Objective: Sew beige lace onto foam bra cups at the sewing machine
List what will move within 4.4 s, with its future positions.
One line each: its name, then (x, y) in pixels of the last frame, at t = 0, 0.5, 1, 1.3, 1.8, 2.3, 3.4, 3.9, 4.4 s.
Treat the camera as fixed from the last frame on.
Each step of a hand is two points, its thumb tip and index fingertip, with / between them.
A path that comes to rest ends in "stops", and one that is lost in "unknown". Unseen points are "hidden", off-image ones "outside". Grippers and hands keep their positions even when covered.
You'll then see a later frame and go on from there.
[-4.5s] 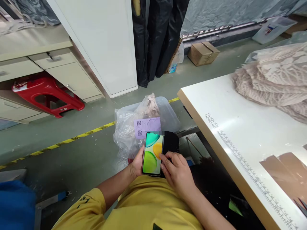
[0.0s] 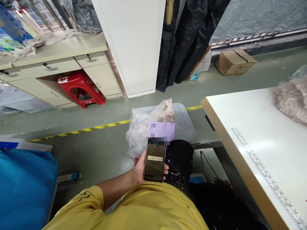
black smartphone: (155, 160) (156, 160) (158, 159) (161, 162) (163, 164) (162, 163) (168, 158) (167, 158) (170, 160)
left hand: (145, 149)/(165, 163) (148, 149)/(168, 161) (149, 149)/(169, 161) (153, 150)/(172, 163) (156, 152)/(171, 160) (154, 151)/(173, 162) (159, 146)/(179, 158) (159, 146)/(180, 157) (162, 148)/(185, 165)

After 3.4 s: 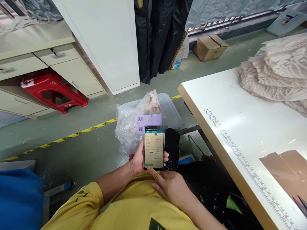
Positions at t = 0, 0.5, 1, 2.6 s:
black smartphone: (154, 148) (153, 148) (156, 150) (165, 156)
left hand: (144, 139)/(164, 146) (144, 138)/(164, 145) (147, 140)/(169, 151) (156, 143)/(177, 154)
right hand: (153, 184)/(149, 168) (162, 177)/(157, 167) (172, 166)/(172, 153) (176, 171)/(177, 153)

